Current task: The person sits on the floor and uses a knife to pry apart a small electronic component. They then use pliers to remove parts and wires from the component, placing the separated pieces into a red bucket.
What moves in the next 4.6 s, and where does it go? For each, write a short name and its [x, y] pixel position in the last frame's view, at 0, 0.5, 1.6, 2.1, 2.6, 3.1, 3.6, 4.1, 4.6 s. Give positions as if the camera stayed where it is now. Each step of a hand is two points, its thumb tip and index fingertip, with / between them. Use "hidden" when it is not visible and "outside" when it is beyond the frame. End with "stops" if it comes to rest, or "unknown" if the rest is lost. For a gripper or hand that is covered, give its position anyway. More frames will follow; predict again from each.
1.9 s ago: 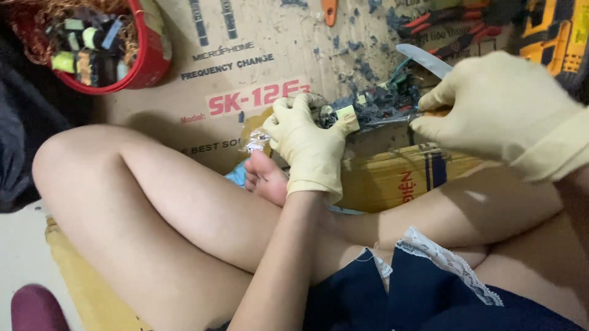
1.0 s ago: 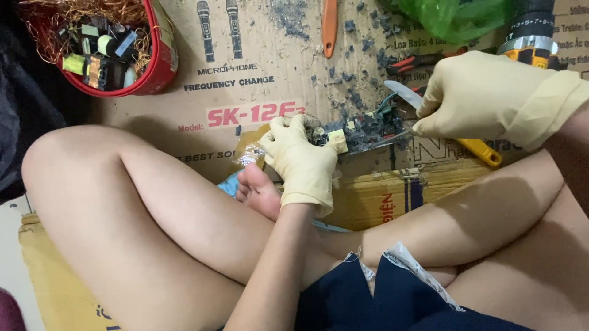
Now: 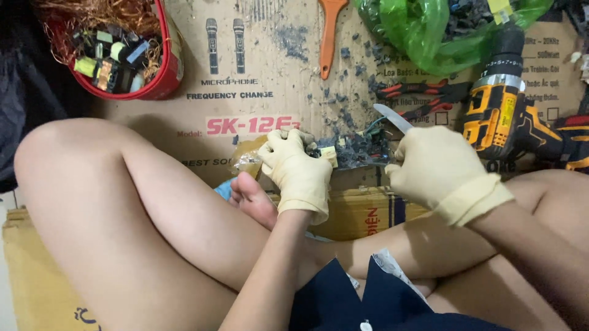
small screwdriver with amber handle: [387, 165] [413, 164] [390, 164] [389, 164] [387, 164] [379, 161] [370, 164] [371, 169] [371, 175]
left hand: [329, 153]/[305, 143] [333, 155]/[311, 149] [330, 159]/[309, 149] [333, 156]/[313, 152] stops
right hand: [396, 169]/[411, 175] [418, 175]/[431, 187] [397, 170]/[415, 178] [362, 174]/[377, 186] [401, 163]/[404, 162] [389, 159]/[397, 155] [378, 154]/[388, 146] [355, 157]/[358, 167] [372, 181]/[385, 182]

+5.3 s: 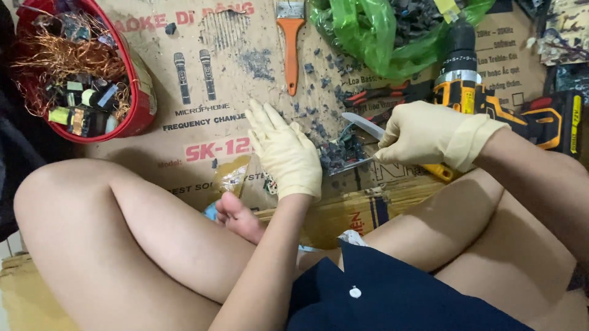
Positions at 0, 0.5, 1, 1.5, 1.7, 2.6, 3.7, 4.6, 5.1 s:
circuit board with yellow transformer: [329, 159] [331, 162] [333, 161] [338, 158] [342, 155] [337, 159] [334, 163] [341, 161] [336, 162]
small screwdriver with amber handle: [373, 159] [365, 172] [360, 183] [364, 187] [356, 173] [368, 164] [362, 163] [376, 192] [385, 156]
left hand: [294, 128]/[264, 104] [299, 132]/[271, 105] [299, 136]/[271, 105] [301, 139]/[271, 104] [308, 139]/[279, 102] [303, 135]/[275, 102] [297, 141]/[271, 109] [307, 143]/[274, 106] [303, 143]/[271, 105]
right hand: [386, 156]/[385, 156] [372, 174]/[380, 179] [358, 183]/[379, 197] [365, 194]/[377, 204] [353, 181]/[366, 187] [383, 153]/[386, 149] [376, 158]/[384, 151] [376, 201]/[392, 209] [397, 155]/[402, 153]

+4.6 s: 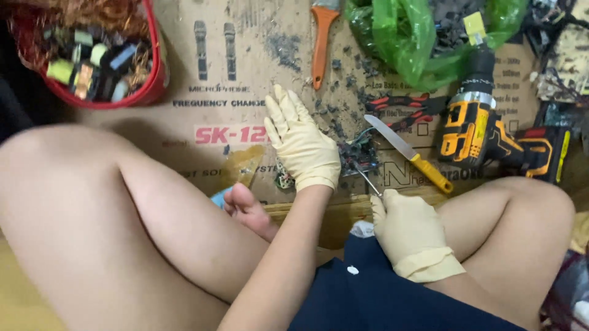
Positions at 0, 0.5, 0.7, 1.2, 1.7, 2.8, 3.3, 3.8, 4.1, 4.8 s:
circuit board with yellow transformer: [346, 157] [341, 158] [342, 161] [338, 160] [337, 160] [343, 148] [346, 147] [345, 148] [331, 153] [354, 150]
small screwdriver with amber handle: [376, 191] [390, 158] [383, 160] [379, 184] [385, 164] [359, 158] [358, 153] [438, 141] [415, 147] [445, 122]
left hand: [313, 135]/[286, 92] [309, 134]/[284, 89] [309, 135]/[282, 92] [309, 131]/[284, 91] [306, 129]/[284, 92] [311, 120]/[292, 82] [312, 116]/[294, 80] [322, 118]/[300, 88] [373, 131]/[360, 125] [364, 120]/[358, 119]
right hand: [377, 200]/[390, 209] [405, 158]/[407, 157] [401, 156]/[405, 153] [385, 190]/[387, 187] [391, 172]/[389, 157] [362, 167]/[352, 180] [369, 157]/[355, 169] [453, 152]/[436, 158] [428, 163]/[418, 165] [427, 142]/[457, 114]

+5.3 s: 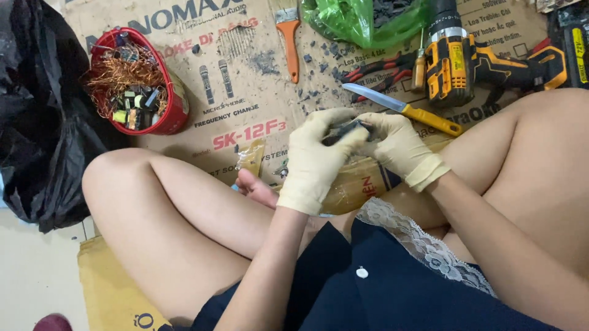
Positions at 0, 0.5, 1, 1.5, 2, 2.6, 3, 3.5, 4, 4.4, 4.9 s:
circuit board with yellow transformer: [339, 136] [351, 132] [350, 132] [323, 146] [321, 75] [249, 108] [265, 109] [255, 105] [239, 111] [241, 119] [264, 112]
red and black pliers: [382, 71] [382, 71] [382, 71] [382, 71] [382, 71] [379, 76] [379, 78] [401, 3] outside outside [384, 84]
knife with yellow handle: [403, 109] [403, 109] [403, 109] [403, 109] [403, 109] [403, 109] [403, 109] [387, 94] stops
left hand: [372, 131]/[353, 110] [351, 127]/[347, 117] [332, 108]/[336, 106] [294, 107]/[288, 93] [333, 105]/[312, 106] [275, 110]/[269, 119] [288, 110]/[281, 120] [278, 107]/[271, 116] [265, 114]/[262, 122] [267, 119]/[264, 127] [295, 117]/[285, 127]
right hand: [346, 141]/[346, 133] [339, 146]/[341, 125] [340, 145]/[337, 124] [336, 142]/[340, 120] [360, 99]/[351, 104] [385, 76]/[400, 88] [396, 86]/[396, 93] [413, 15]/[407, 27] outside outside [386, 105]/[384, 96]

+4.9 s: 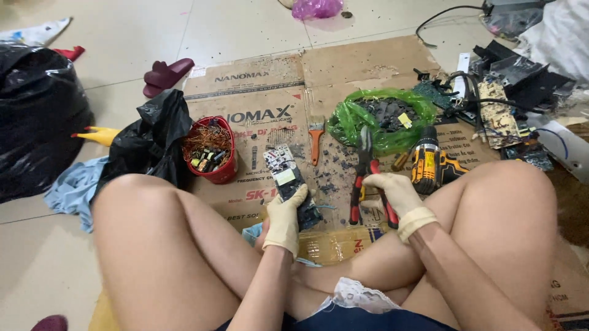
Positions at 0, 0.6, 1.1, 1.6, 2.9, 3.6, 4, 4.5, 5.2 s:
circuit board with yellow transformer: [286, 178] [278, 170] [271, 170] [266, 156] [253, 163] [264, 156] [262, 151] [276, 142] [283, 145]
red and black pliers: [366, 170] [370, 196] [369, 198] [368, 193] [335, 192] [327, 196] [327, 195] [335, 200] [350, 202]
left hand: [306, 184]/[299, 191] [300, 173]/[292, 180] [292, 174]/[284, 180] [285, 166]/[280, 165] [270, 157]/[269, 166] [282, 159]/[275, 165] [283, 154]/[271, 163] [292, 146]/[280, 154] [302, 147]/[288, 149]
right hand: [365, 181]/[367, 179] [365, 203]/[355, 203] [356, 211]/[359, 204] [352, 207]/[346, 201] [348, 214]/[356, 211] [341, 215]/[347, 206] [345, 211]/[353, 183] [339, 224]/[334, 220] [355, 224]/[348, 223]

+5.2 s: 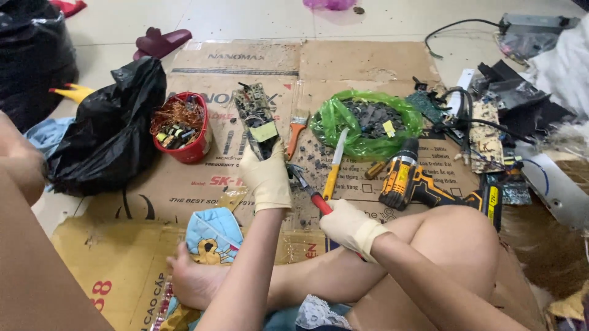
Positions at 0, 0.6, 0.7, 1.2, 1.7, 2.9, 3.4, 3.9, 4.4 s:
circuit board with yellow transformer: [263, 131] [248, 146] [254, 148] [231, 135] [259, 149] [245, 164] [243, 170] [257, 173] [250, 183]
red and black pliers: [317, 198] [298, 203] [297, 206] [293, 183] [305, 187] [323, 185] [331, 180] [303, 131] [210, 142]
left hand: [282, 136]/[268, 136] [267, 155]/[258, 161] [269, 159]/[260, 164] [249, 133]/[244, 141] [273, 157]/[262, 159] [268, 163]/[263, 171] [267, 174]/[262, 182] [270, 181]/[265, 186] [268, 191]/[266, 196]
right hand: [323, 224]/[318, 222] [305, 232]/[308, 231] [305, 229]/[307, 226] [299, 221]/[303, 215] [326, 199]/[320, 181] [330, 217]/[328, 209] [324, 202]/[325, 191] [296, 148]/[296, 145] [216, 160]/[219, 161]

